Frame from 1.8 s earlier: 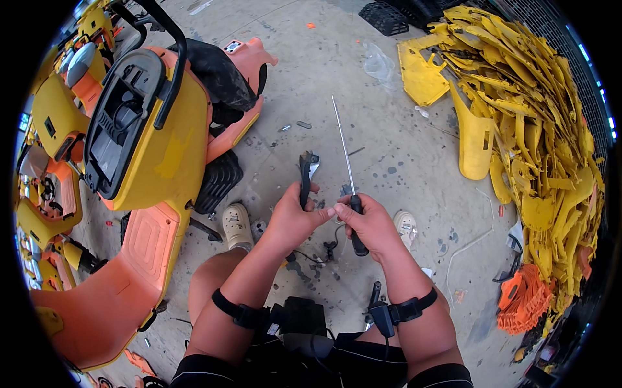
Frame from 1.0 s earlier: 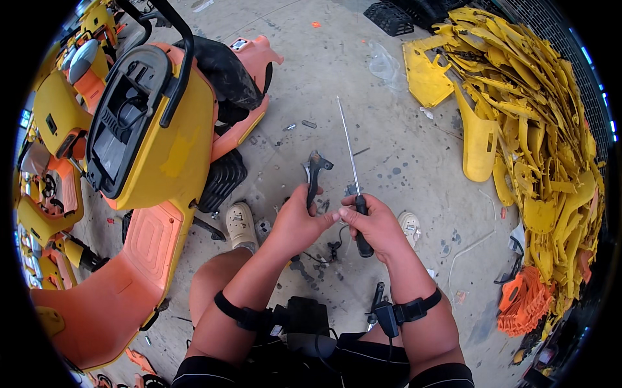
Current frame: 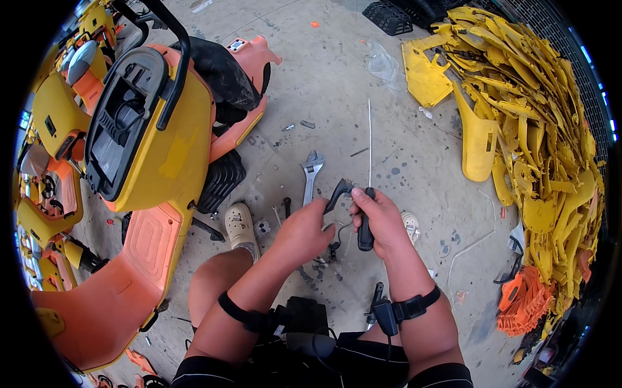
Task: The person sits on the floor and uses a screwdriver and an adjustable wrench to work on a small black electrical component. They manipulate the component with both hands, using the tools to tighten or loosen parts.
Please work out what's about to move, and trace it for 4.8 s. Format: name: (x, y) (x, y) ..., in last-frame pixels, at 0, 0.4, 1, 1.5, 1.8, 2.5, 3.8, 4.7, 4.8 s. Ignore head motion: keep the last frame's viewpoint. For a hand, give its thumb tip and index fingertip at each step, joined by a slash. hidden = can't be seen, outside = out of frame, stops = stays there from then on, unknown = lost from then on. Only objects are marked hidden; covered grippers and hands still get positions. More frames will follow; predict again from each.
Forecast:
long black-handled screwdriver: (370, 176) (371, 172) (363, 161) (360, 142) (359, 140) (366, 168) (369, 182) (378, 180) (380, 179)
black brake lever: (332, 199) (332, 198) (331, 189) (329, 170) (328, 165) (336, 189) (334, 207) (339, 205) (341, 205)
left hand: (333, 227)/(324, 207) (334, 225)/(323, 204) (335, 207)/(324, 187) (336, 180)/(323, 167) (335, 175)/(322, 163) (342, 203)/(329, 185) (341, 221)/(329, 202) (340, 221)/(330, 209) (341, 221)/(330, 210)
right hand: (356, 189)/(354, 198) (356, 188)/(355, 195) (350, 181)/(349, 188) (348, 162)/(348, 172) (347, 157)/(348, 166) (353, 183)/(353, 189) (354, 200)/(353, 206) (365, 190)/(363, 199) (366, 189)/(364, 198)

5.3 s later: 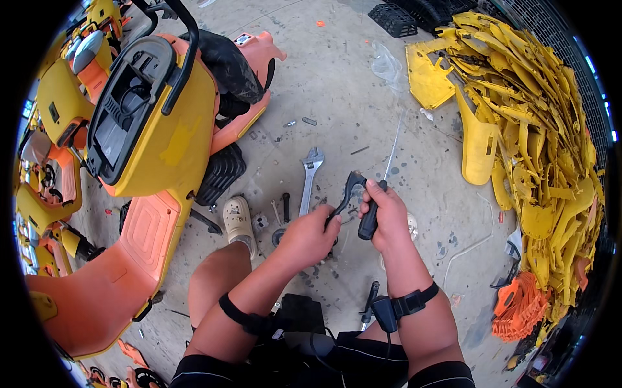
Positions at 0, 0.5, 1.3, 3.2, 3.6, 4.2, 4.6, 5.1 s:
long black-handled screwdriver: (385, 178) (380, 172) (379, 170) hidden (378, 172) (370, 171) (368, 172) (350, 169)
black brake lever: (346, 197) (342, 199) (342, 198) (342, 200) (343, 201) (333, 204) (331, 200) (308, 185)
left hand: (340, 220)/(330, 215) (337, 225)/(327, 224) (336, 225)/(326, 223) (338, 228)/(325, 226) (338, 228)/(326, 226) (341, 221)/(330, 224) (337, 206)/(337, 217) (313, 190)/(318, 201)

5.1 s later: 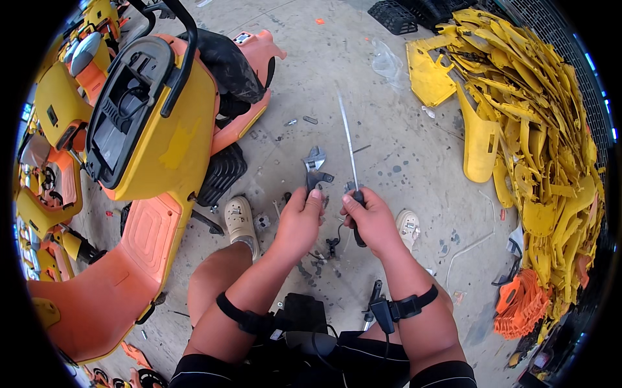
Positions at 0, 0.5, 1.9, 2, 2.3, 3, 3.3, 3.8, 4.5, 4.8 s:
long black-handled screwdriver: (353, 169) (339, 166) (335, 185) (336, 185) (339, 172) (325, 192) (329, 185) (322, 184) (329, 186) (317, 189)
left hand: (316, 190)/(321, 202) (307, 188)/(308, 199) (314, 193)/(305, 204) stops
right hand: (344, 197)/(345, 201) (335, 206)/(342, 204) (345, 211)/(357, 214) (347, 211)/(358, 214) (348, 203)/(357, 207) (339, 216)/(353, 218) (343, 214)/(356, 216) (338, 211)/(349, 211) stops

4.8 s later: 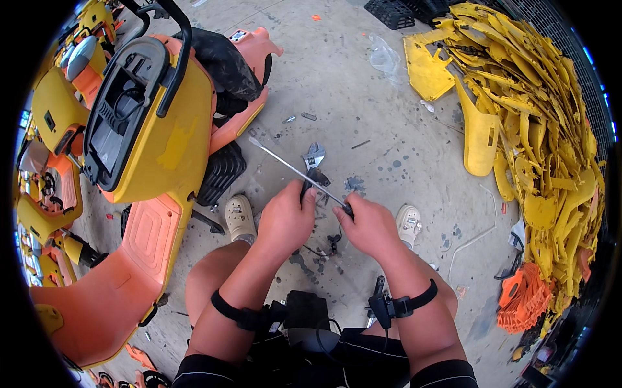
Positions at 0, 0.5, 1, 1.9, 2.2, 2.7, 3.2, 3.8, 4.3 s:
long black-handled screwdriver: (317, 185) (330, 181) (321, 183) (319, 186) (334, 175) (327, 178) (321, 183) (327, 184) (325, 179)

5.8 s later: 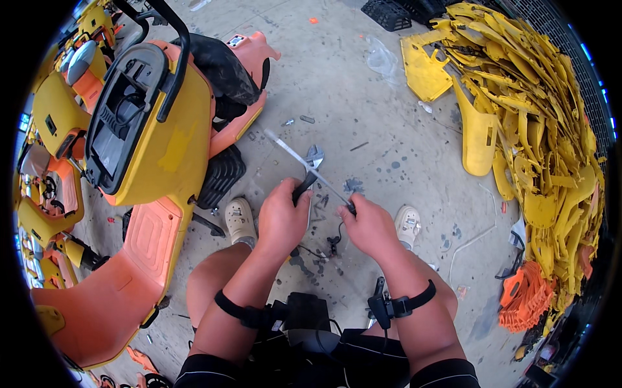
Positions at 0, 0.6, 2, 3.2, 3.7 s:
long black-handled screwdriver: (324, 180) (339, 175) (316, 181) (334, 173) (336, 170)
left hand: (308, 194)/(299, 189) (309, 188)/(300, 185) (312, 189)/(307, 189) (316, 182)/(311, 183) (311, 185)/(309, 187)

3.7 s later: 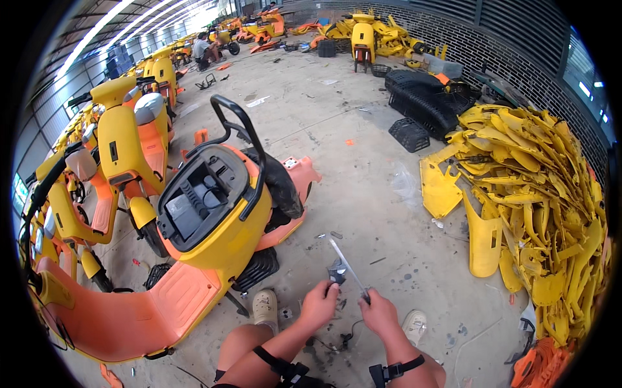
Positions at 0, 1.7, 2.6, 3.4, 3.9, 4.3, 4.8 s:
long black-handled screwdriver: (356, 277) (353, 290) (339, 297) (383, 290) (364, 339) (360, 349) (350, 340)
black brake lever: (333, 281) (301, 289) (293, 289) (312, 304) (296, 260) (288, 278) (286, 285)
left hand: (337, 286)/(334, 287) (314, 290)/(308, 293) (302, 293)/(299, 300) (320, 305)/(312, 300) (303, 262)/(305, 274) (294, 280)/(295, 288) (291, 287)/(290, 291)
right hand: (360, 302)/(367, 300) (382, 330)/(393, 332) (375, 331)/(386, 338) (397, 304)/(401, 317) (371, 349)/(374, 350) (355, 358)/(357, 361) (369, 314)/(372, 315)

